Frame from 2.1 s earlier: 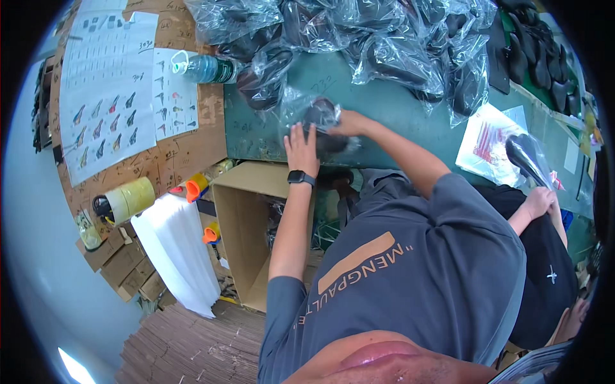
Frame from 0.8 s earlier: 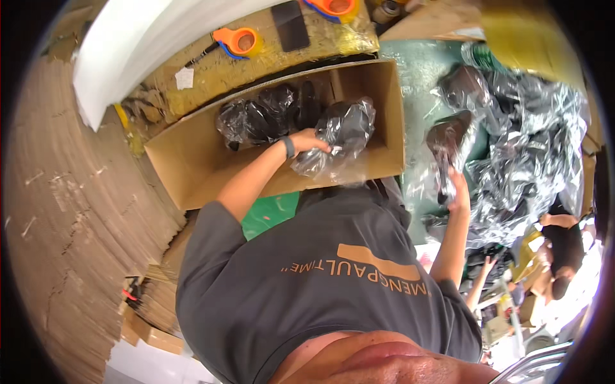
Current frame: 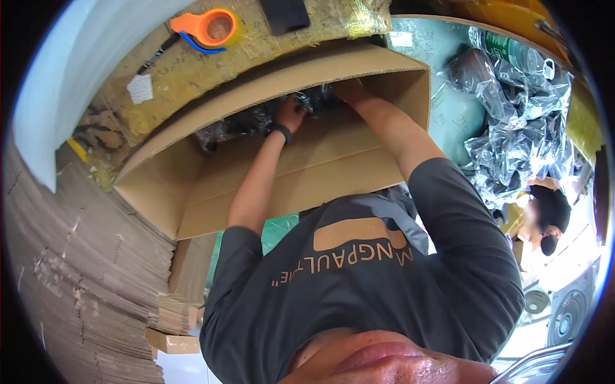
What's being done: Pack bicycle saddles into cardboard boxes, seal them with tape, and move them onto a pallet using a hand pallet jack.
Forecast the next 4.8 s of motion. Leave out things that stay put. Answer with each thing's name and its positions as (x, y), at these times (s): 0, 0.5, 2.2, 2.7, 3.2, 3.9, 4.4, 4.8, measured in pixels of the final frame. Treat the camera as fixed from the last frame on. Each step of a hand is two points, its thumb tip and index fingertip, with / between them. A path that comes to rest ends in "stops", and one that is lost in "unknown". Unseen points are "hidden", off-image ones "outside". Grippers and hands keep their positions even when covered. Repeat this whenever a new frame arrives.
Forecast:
bagged bicycle saddle: (312, 100) (289, 123) hidden hidden hidden hidden hidden hidden
bagged bicycle saddle: (334, 93) (343, 104) hidden hidden hidden hidden hidden hidden
white foam sheet: (67, 67) (84, 41) (270, 113) stops
bagged bicycle saddle: hidden hidden (392, 131) (382, 138) (249, 163) (196, 160) (189, 151) (186, 151)
bagged bicycle saddle: hidden hidden (451, 165) (429, 163) (403, 148) (206, 151) (205, 136) (205, 136)
right hand: (333, 84)/(331, 78) (385, 148)/(380, 121) (442, 159)/(456, 153) (414, 179)/(439, 171) (405, 192)/(405, 171) (214, 157)/(210, 152) (322, 194)/(303, 170) (452, 182)/(460, 189)

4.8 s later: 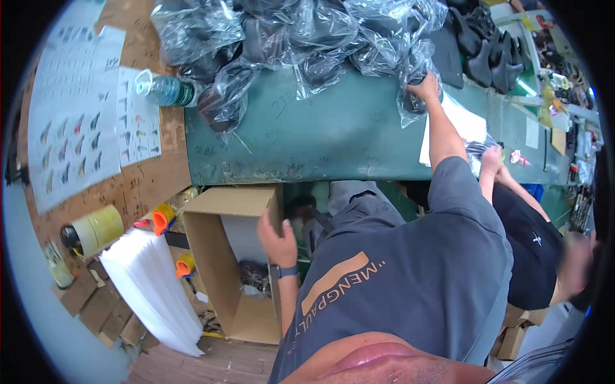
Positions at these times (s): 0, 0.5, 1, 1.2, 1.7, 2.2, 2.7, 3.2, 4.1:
bagged bicycle saddle: (415, 93) (341, 148) (317, 175) (289, 211) (250, 251) (275, 253) (263, 256) (252, 261) (252, 261)
bagged bicycle saddle: (384, 34) (373, 23) (367, 83) (328, 122) (304, 129) (251, 248) (251, 240) (250, 245) (250, 245)
bagged bicycle saddle: hidden hidden (414, 109) (414, 109) hidden hidden hidden (410, 110) (339, 134)
left hand: (285, 222)/(266, 210) (325, 161)/(336, 141) (328, 203)/(316, 186) (301, 255)/(307, 228) (274, 281)/(260, 261) (263, 250)/(264, 245) (272, 254)/(267, 248) (252, 239)/(234, 233) (345, 162)/(314, 135)
right hand: (411, 85)/(430, 72) (367, 42)/(376, 8) (368, 106)/(360, 74) (337, 143)/(316, 116) (317, 147)/(315, 121) (250, 249)/(254, 234) (271, 249)/(266, 245) (391, 81)/(408, 63) (384, 82)/(364, 68)

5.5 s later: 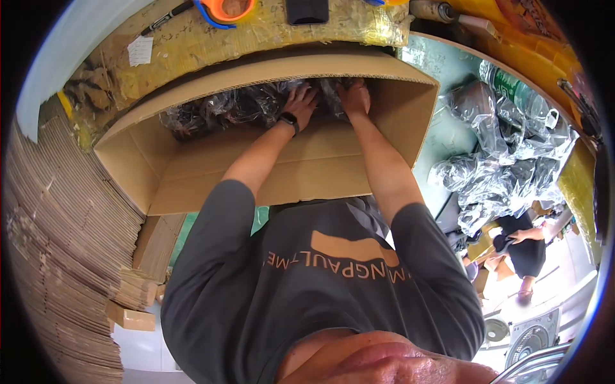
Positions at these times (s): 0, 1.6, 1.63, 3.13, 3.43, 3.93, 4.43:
bagged bicycle saddle: hidden (379, 133) (380, 135) (203, 92) (211, 85) (218, 104) (198, 104)
bagged bicycle saddle: hidden (446, 160) (441, 158) (233, 117) (230, 118) (241, 101) (241, 101)
bagged brown bicycle saddle: (475, 106) (475, 106) (475, 106) hidden hidden (479, 111) (425, 134)
left hand: (311, 110)/(317, 99) (397, 190)/(410, 156) (398, 194)/(409, 159) (216, 111)/(200, 105) (214, 109)/(192, 102) (259, 110)/(232, 83) (416, 161)/(423, 123)
right hand: (338, 82)/(356, 84) (470, 172)/(473, 178) (464, 174)/(465, 178) (228, 106)/(230, 106) (213, 120)/(205, 112) (477, 133)/(496, 123) (475, 160)/(493, 162)

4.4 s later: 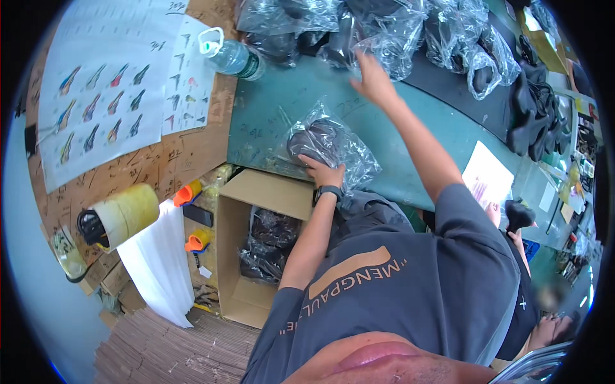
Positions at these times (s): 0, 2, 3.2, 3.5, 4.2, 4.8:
bagged brown bicycle saddle: (322, 144) (278, 230) stops
bagged bicycle saddle: hidden (327, 71) (272, 216) (285, 186) (284, 196) (284, 196)
bagged bicycle saddle: hidden (408, 94) (278, 198) (280, 190) (309, 178) (265, 208)
white foam sheet: (154, 264) (154, 264) (154, 264) (154, 264) (154, 264) (146, 249)
left hand: (341, 163)/(298, 156) (252, 230)/(230, 232) (288, 241)/(279, 217) (295, 192)/(278, 206) (240, 227)/(236, 220) (159, 263)/(152, 259)
right hand: (353, 86)/(356, 56) (350, 76)/(333, 47) (302, 206)/(279, 183) (283, 205)/(282, 201) (292, 184)/(286, 185) (318, 183)/(310, 163)

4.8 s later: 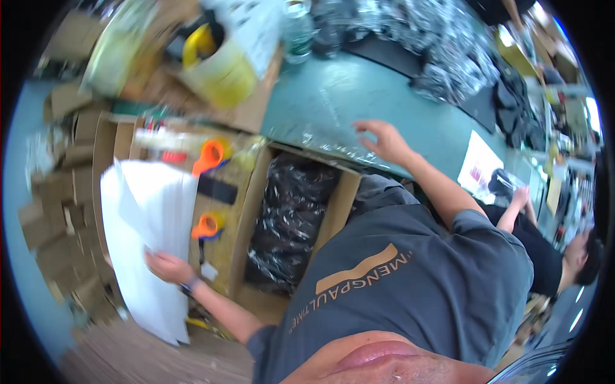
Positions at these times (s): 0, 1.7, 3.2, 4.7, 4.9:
white foam sheet: (139, 235) (270, 247) stops
bagged bicycle saddle: hidden (326, 214) (267, 291) stops
bagged bicycle saddle: hidden (369, 115) (268, 270) stops
bagged bicycle saddle: hidden hidden (430, 63) (285, 260) (288, 261)
bagged bicycle saddle: hidden hidden hidden (302, 211) (284, 234)
left hand: (156, 251)/(147, 247) (372, 234)/(345, 225) (355, 158)/(340, 141) (273, 254)/(270, 247) (275, 252)/(271, 240)
right hand: (364, 143)/(356, 124) (396, 157)/(381, 145) (427, 80)/(448, 71) (337, 205)/(335, 201) (301, 219)/(307, 218)

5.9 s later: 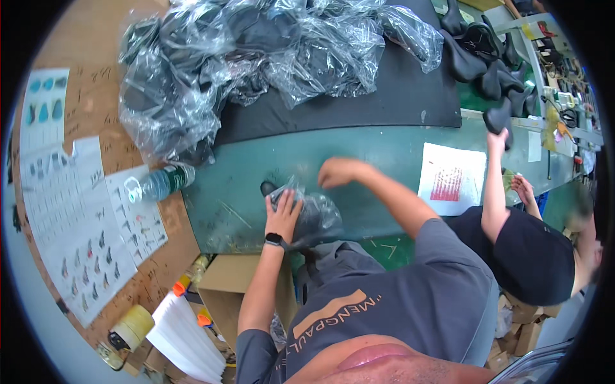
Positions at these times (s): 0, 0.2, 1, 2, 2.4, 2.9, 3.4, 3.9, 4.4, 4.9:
bagged bicycle saddle: (306, 213) (298, 218) (282, 225) (267, 273) (260, 289) (256, 293) stops
bagged bicycle saddle: (413, 34) (417, 33) (364, 196) (237, 299) (251, 256) (247, 284) stops
bagged bicycle saddle: hidden hidden hidden hidden hidden hidden (285, 79) (278, 208) (309, 229) (242, 328)
bagged bicycle saddle: hidden hidden hidden hidden hidden hidden (316, 104) (316, 104) (263, 174) (196, 296)
left hand: (289, 217)/(301, 199) (282, 224)/(294, 206) (296, 251)/(308, 246) (257, 268)/(252, 266) (272, 286)/(255, 285) (262, 302)/(244, 304) (293, 248)/(278, 233) (293, 216)/(269, 219) (319, 253)/(288, 238) (269, 347)/(249, 323)
right hand: (330, 188)/(319, 182) (404, 44)/(407, 25) (372, 215)/(365, 188) (245, 295)/(236, 282) (262, 247)/(253, 236) (244, 301)/(238, 294) (301, 69)/(283, 57) (320, 206)/(318, 199) (319, 155)/(310, 125) (241, 250)/(233, 229)

